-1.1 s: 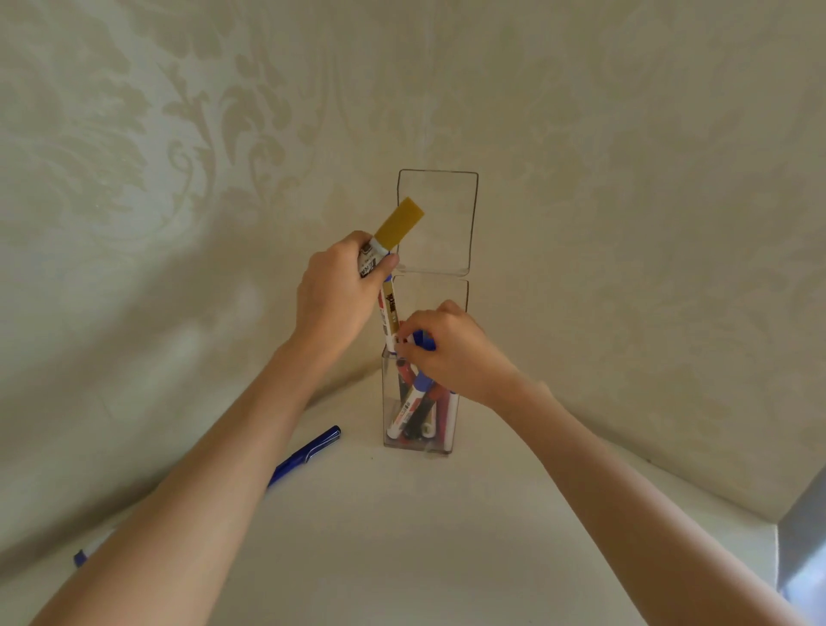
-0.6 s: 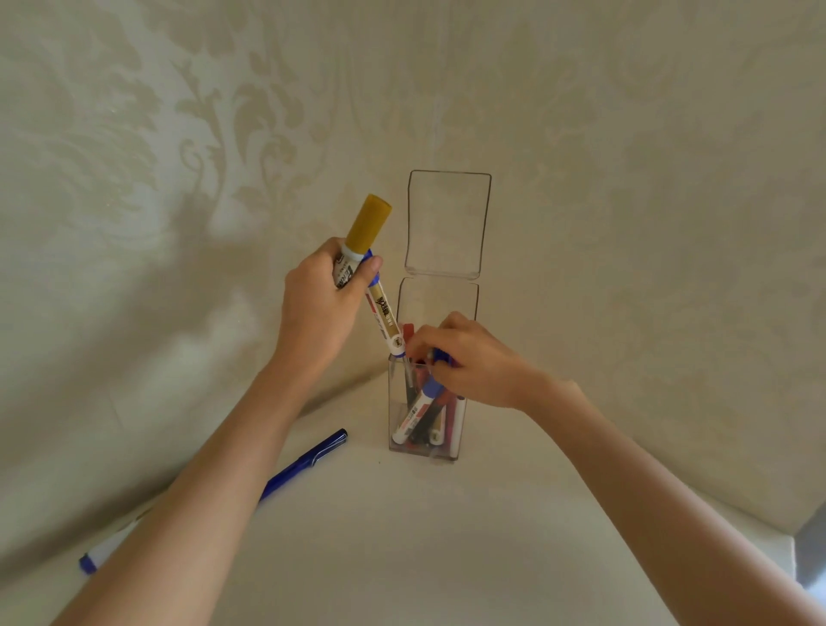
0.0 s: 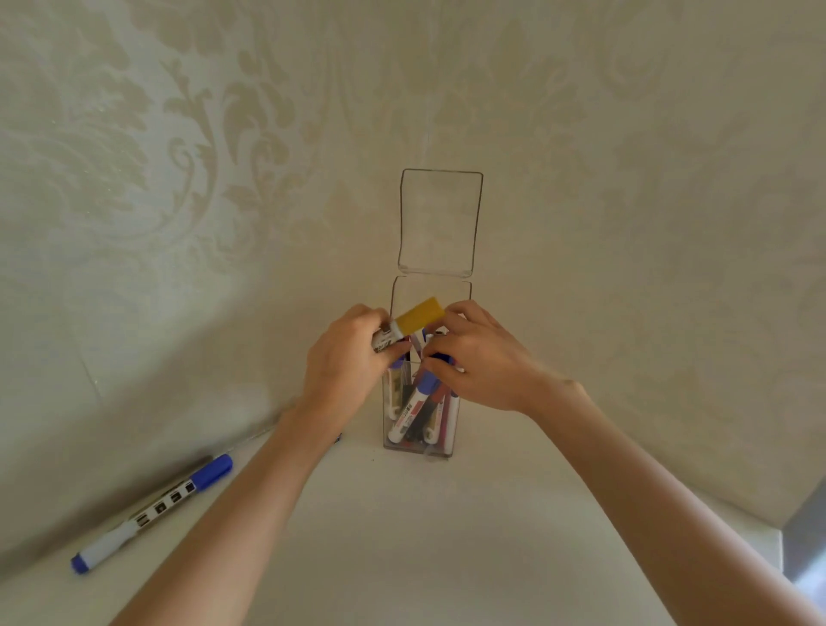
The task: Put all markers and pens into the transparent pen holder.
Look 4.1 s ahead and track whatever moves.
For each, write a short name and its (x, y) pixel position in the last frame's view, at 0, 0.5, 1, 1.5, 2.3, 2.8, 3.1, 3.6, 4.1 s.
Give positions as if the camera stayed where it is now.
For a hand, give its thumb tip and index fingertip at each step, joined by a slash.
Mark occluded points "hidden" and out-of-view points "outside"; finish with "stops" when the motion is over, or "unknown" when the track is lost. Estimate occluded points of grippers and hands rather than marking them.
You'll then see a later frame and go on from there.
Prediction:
yellow-capped marker: (394, 332) (417, 282) (391, 368) (397, 359) stops
blue-capped white marker with black print: (155, 512) (155, 512) (155, 512) (157, 506) (269, 426) (359, 293) (380, 294) (360, 297) (383, 288)
dark blue pen: (301, 460) (301, 460) (301, 460) (280, 474) (381, 456) (485, 288) (454, 337) hidden hidden
left hand: (410, 343)/(391, 336) (412, 326)/(388, 289) (397, 398)/(389, 358) (194, 489)/(188, 459) (274, 386)/(260, 364) (354, 270)/(332, 233) (380, 273)/(360, 232) (362, 269)/(340, 232) (379, 265)/(360, 226)
right hand: (428, 357)/(428, 359) (449, 262)/(461, 232) (399, 334)/(397, 343) (302, 423)/(337, 422) (378, 407)/(376, 368) (492, 263)/(503, 219) (453, 320)/(449, 292) (423, 326)/(417, 327) (405, 338)/(400, 339)

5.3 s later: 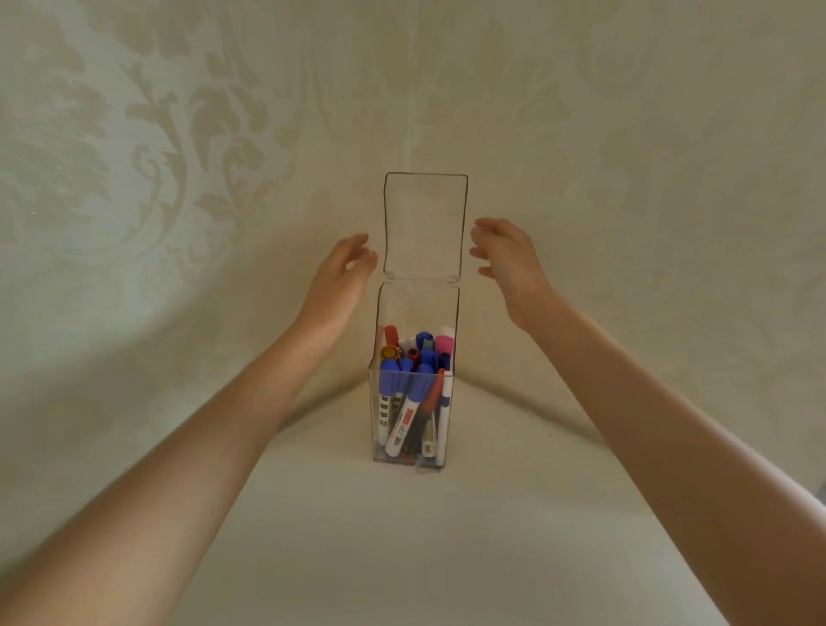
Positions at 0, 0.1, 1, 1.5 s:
yellow-capped marker: (388, 358) (388, 358) (386, 356) (396, 319)
blue-capped white marker: (399, 394) (399, 394) (398, 393) (406, 355)
blue-capped white marker with black print: (385, 407) (385, 407) (385, 397) (394, 357)
dark blue pen: (444, 365) (444, 365) (441, 364) (443, 326)
transparent pen holder with hinged lid: (413, 391) (413, 389) (412, 391) (421, 349)
left hand: (375, 252)/(371, 232) (391, 245)/(383, 210) (412, 420)/(380, 349) (429, 377)/(398, 317)
right hand: (473, 236)/(471, 223) (464, 230)/(462, 211) (414, 410)/(451, 340) (429, 362)/(452, 312)

